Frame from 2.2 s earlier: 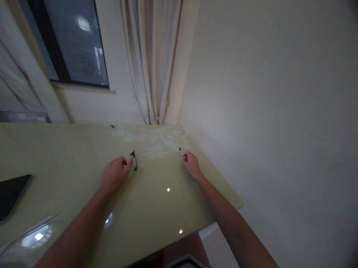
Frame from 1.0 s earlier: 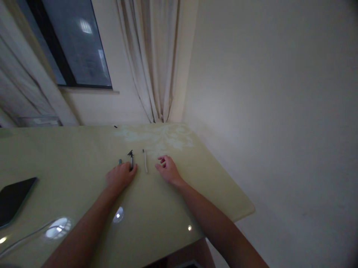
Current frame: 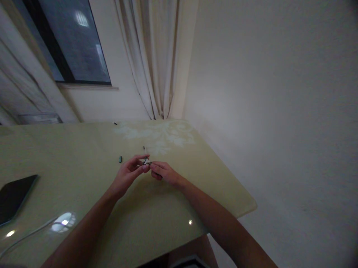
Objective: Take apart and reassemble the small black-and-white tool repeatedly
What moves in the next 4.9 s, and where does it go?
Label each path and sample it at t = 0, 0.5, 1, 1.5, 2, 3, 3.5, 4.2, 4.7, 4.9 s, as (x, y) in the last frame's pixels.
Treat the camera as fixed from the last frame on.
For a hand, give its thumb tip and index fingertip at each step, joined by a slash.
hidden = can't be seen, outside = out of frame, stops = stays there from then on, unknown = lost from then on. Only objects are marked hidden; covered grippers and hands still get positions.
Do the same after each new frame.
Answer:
black and silver razor handle: (153, 165) (155, 168) (178, 151) (194, 149) (186, 151) (161, 164) (162, 168) (163, 162) (160, 166) (160, 166)
green razor blade cartridge: (145, 162) (147, 166) (162, 165) (183, 152) (183, 152) (186, 151) stops
green razor blade cartridge: (120, 159) (120, 159) (120, 159) (120, 159) (120, 159) (152, 168) (152, 167) (148, 164) stops
left hand: (148, 165)/(149, 156) (150, 171)/(152, 160) (165, 168)/(165, 158) (184, 155)/(179, 147) unknown
right hand: (151, 165)/(148, 173) (153, 167)/(154, 175) (179, 140)/(174, 146) (200, 139)/(193, 143) (189, 141)/(183, 146) (152, 170)/(150, 172) (153, 170)/(154, 167) (157, 165)/(157, 163) (154, 168)/(154, 169) (154, 169)/(154, 169)

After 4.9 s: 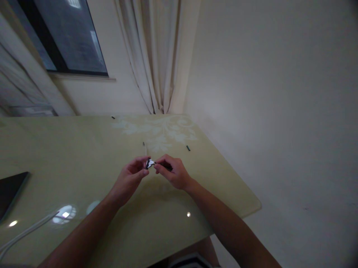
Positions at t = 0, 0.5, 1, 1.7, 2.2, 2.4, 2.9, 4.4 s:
black and silver razor handle: (161, 164) (161, 164) (161, 164) (160, 164) (197, 141) (198, 146) hidden (198, 151)
green razor blade cartridge: (189, 148) (189, 148) (189, 148) (189, 148) (189, 148) (189, 148) hidden (157, 163)
green razor blade cartridge: (147, 164) (148, 165) (148, 165) (148, 164) (190, 137) (193, 142) hidden (193, 142)
white toothbrush with dark bristles: (146, 152) (146, 152) (146, 152) (146, 152) (146, 152) (144, 157) (159, 147) (167, 153)
left hand: (150, 170)/(149, 159) (151, 172)/(148, 161) (150, 171)/(148, 161) (151, 168)/(150, 158) (150, 171)/(150, 162) (149, 170)/(145, 167) (155, 155)/(151, 163) (159, 167)/(153, 161)
right hand: (155, 167)/(154, 167) (155, 167)/(154, 169) (154, 166)/(154, 168) (152, 168)/(153, 167) (191, 140)/(190, 142) (195, 144)/(196, 147) (183, 138)/(184, 146) (158, 162)/(159, 165)

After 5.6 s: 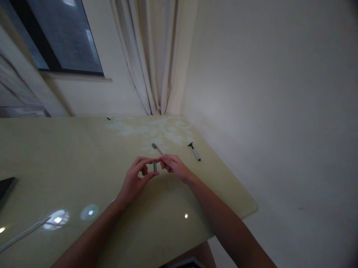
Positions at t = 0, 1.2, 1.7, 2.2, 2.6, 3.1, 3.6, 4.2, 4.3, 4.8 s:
green razor blade cartridge: (155, 167) (146, 160) (146, 161) (146, 160) (144, 158) (144, 158) (145, 158) (146, 161) stops
white toothbrush with dark bristles: (162, 155) (159, 159) (160, 159) (159, 160) (158, 158) (158, 158) (159, 163) (160, 159) (162, 156) (160, 159)
left hand: (156, 170)/(156, 160) (149, 162)/(146, 154) (149, 163)/(146, 155) (148, 163)/(146, 154) (148, 162)/(145, 154) (147, 162)/(145, 153) (148, 162)/(145, 153) stops
right hand: (160, 158)/(156, 164) (159, 161)/(158, 161) (159, 160)/(158, 160) (160, 160)/(158, 160) (160, 161)/(159, 160) (161, 162)/(159, 159) (160, 163)/(158, 161) (161, 160)/(160, 158) stops

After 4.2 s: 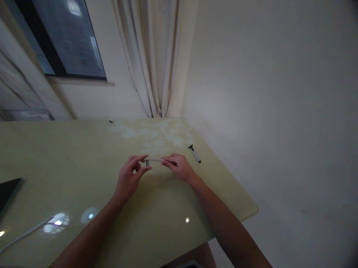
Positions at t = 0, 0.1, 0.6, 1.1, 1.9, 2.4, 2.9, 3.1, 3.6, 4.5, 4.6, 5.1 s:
white toothbrush with dark bristles: (160, 161) (162, 158) (160, 161) (161, 159) (159, 160) (160, 161) (160, 161) (158, 164) (161, 161) (162, 157) (161, 159) (180, 145)
right hand: (162, 161)/(160, 159) (163, 160)/(161, 159) (162, 161)/(160, 160) (162, 160)/(161, 158) (162, 162)/(160, 159) (162, 162)/(160, 159) (161, 163)/(159, 161) (161, 163)/(159, 161) (162, 163)/(160, 161) (163, 160)/(162, 158) (163, 160)/(161, 159) (176, 148)/(174, 150)

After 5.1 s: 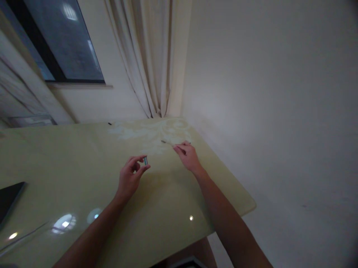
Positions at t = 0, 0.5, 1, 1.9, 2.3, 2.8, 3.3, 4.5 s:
black and silver razor handle: (193, 153) (193, 153) (193, 153) (192, 149) (190, 146) (189, 148) (152, 150) (135, 160)
green razor blade cartridge: (145, 161) (179, 152) (180, 153) (181, 152) (177, 150) (122, 167) (115, 163) (119, 160)
green razor blade cartridge: (188, 145) (188, 145) (188, 145) (188, 145) (187, 144) (188, 145) (148, 145) (131, 151)
white toothbrush with dark bristles: (175, 144) (200, 147) (202, 149) (204, 152) (205, 154) (205, 154) (205, 154) (177, 150)
left hand: (150, 164)/(147, 157) (181, 155)/(179, 151) (181, 156)/(178, 152) (182, 155)/(178, 149) (179, 151)/(177, 149) (127, 164)/(125, 163) (121, 161)/(119, 160) (124, 159)/(121, 157)
right hand: (174, 148)/(172, 150) (200, 149)/(197, 152) (203, 151)/(200, 150) (196, 143)/(196, 147) (190, 146)/(190, 150) (188, 148)/(188, 147) (155, 150)/(152, 149) (181, 152)/(177, 148)

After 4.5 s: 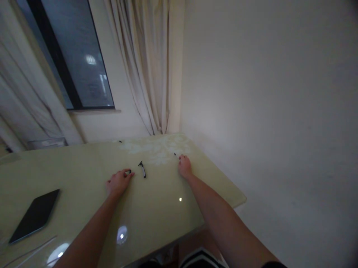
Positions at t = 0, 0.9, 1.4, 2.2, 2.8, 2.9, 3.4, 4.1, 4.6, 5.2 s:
black and silver razor handle: (144, 170) (144, 170) (144, 170) (143, 171) (162, 170) (164, 172) (166, 181) (176, 167) (184, 164) (179, 167)
green razor blade cartridge: (140, 163) (140, 163) (140, 163) (139, 163) (159, 157) (155, 166) (156, 176) (160, 171) (173, 162) (175, 162)
white toothbrush with dark bristles: (179, 159) (154, 166) stops
left hand: (132, 172)/(129, 171) (126, 171)/(126, 180) (120, 172)/(120, 175) (147, 176)/(142, 182) (160, 177)/(157, 182) (156, 173)/(155, 173) (158, 179)/(158, 171) (162, 175)/(161, 167) (176, 166)/(175, 162) (128, 174)/(124, 170)
right hand: (182, 163)/(178, 159) (155, 164)/(158, 162) (158, 163)/(160, 165) (152, 181)/(152, 180) (159, 164)/(156, 168) (160, 171)/(156, 172) (161, 174)/(160, 183) (175, 158)/(172, 166) (185, 155)/(181, 161) (178, 158)/(176, 164)

